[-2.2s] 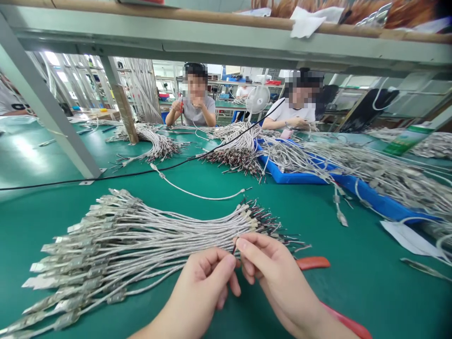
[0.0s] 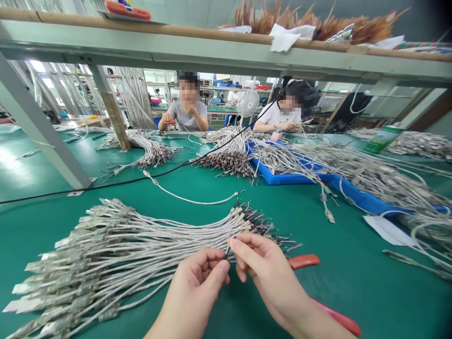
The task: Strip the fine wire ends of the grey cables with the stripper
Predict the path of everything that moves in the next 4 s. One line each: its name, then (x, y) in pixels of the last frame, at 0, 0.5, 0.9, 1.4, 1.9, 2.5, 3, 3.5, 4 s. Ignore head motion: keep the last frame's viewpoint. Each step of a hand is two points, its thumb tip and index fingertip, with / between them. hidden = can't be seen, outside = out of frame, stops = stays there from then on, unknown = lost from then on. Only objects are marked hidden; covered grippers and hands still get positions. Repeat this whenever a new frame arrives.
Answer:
grey cable with USB plug: (154, 292) (154, 291) (155, 292) (152, 289) (154, 290) (156, 290) (165, 284) (154, 290) (155, 290)
left hand: (233, 258)/(231, 262) (235, 256)/(226, 266) (235, 258)/(228, 269) (227, 253)/(222, 261) (231, 255)/(231, 267) (237, 261)/(232, 274) unknown
right hand: (230, 236)/(233, 252) (226, 241)/(228, 250) (232, 240)/(237, 253) (277, 204)/(281, 209) (226, 244)/(229, 253) (233, 245)/(234, 253) (239, 252)/(244, 271) (299, 210)/(298, 224) (228, 245)/(226, 250)

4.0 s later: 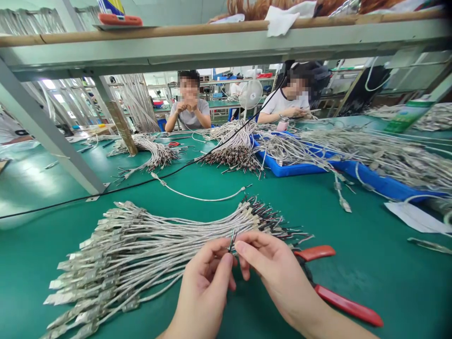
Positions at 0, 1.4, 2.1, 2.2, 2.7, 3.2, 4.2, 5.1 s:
left hand: (235, 251)/(232, 244) (241, 250)/(238, 266) (241, 255)/(243, 278) (242, 256)/(242, 274) (244, 251)/(237, 263) (235, 248)/(236, 272) (244, 257)/(250, 283) (245, 262)/(239, 295)
right hand: (234, 242)/(233, 246) (233, 243)/(234, 256) (235, 239)/(239, 252) (236, 237)/(240, 249) (236, 239)/(236, 248) (232, 248)/(231, 259) (234, 243)/(239, 263) (234, 248)/(238, 262)

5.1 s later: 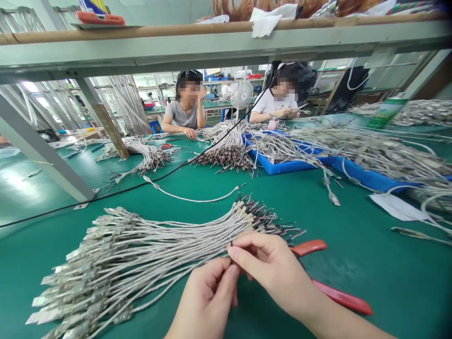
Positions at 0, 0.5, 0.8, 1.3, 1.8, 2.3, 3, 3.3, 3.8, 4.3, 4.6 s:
grey cable with USB plug: (167, 290) (166, 289) (164, 289) (155, 297) (149, 294) (158, 291) (155, 298) hidden hidden hidden hidden
left hand: (239, 261)/(234, 295) (239, 261)/(235, 295) (239, 260)/(246, 286) (237, 260)/(244, 281) (236, 254)/(238, 258) (240, 262)/(233, 262) (240, 261)/(233, 263) (237, 262)/(234, 264) (238, 271)/(225, 245) outside (140, 199)/(139, 197)
right hand: (227, 248)/(232, 262) (230, 248)/(234, 261) (231, 242)/(237, 258) (232, 238)/(236, 253) (223, 246)/(226, 258) (232, 232)/(245, 263) (239, 230)/(247, 253) (241, 231)/(243, 249) (233, 247)/(231, 261) (298, 185)/(289, 192) (279, 183)/(279, 179)

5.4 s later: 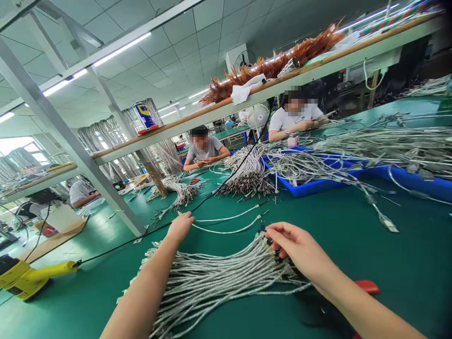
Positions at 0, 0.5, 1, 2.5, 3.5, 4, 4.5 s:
grey cable with USB plug: hidden hidden hidden hidden (212, 316) (217, 308) (223, 333)
left hand: (196, 227)/(196, 222) (234, 230)/(232, 221) (200, 243)/(198, 237) (167, 259)/(173, 249) outside outside (193, 333)/(197, 299)
right hand: (267, 229)/(265, 234) (262, 235)/(262, 242) (256, 265)/(257, 275) (249, 278)/(242, 269) (252, 242)/(247, 259) (253, 248)/(248, 256) (241, 269)/(237, 278)

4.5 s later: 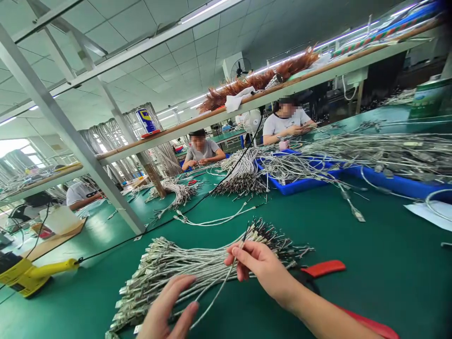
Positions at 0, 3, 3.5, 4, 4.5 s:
grey cable with USB plug: (216, 296) hidden hidden (180, 297) (189, 287)

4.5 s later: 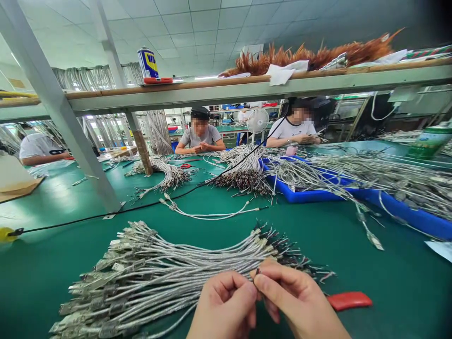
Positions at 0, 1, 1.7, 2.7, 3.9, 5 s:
left hand: (261, 275)/(252, 300) (269, 284)/(256, 289) (260, 288)/(261, 293) (269, 295)/(260, 298) (264, 279)/(253, 294) (257, 280)/(253, 286)
right hand: (252, 276)/(253, 291) (259, 256)/(258, 272) (254, 274)/(261, 293) (262, 263)/(265, 275) (255, 276)/(261, 293) (261, 259)/(257, 270)

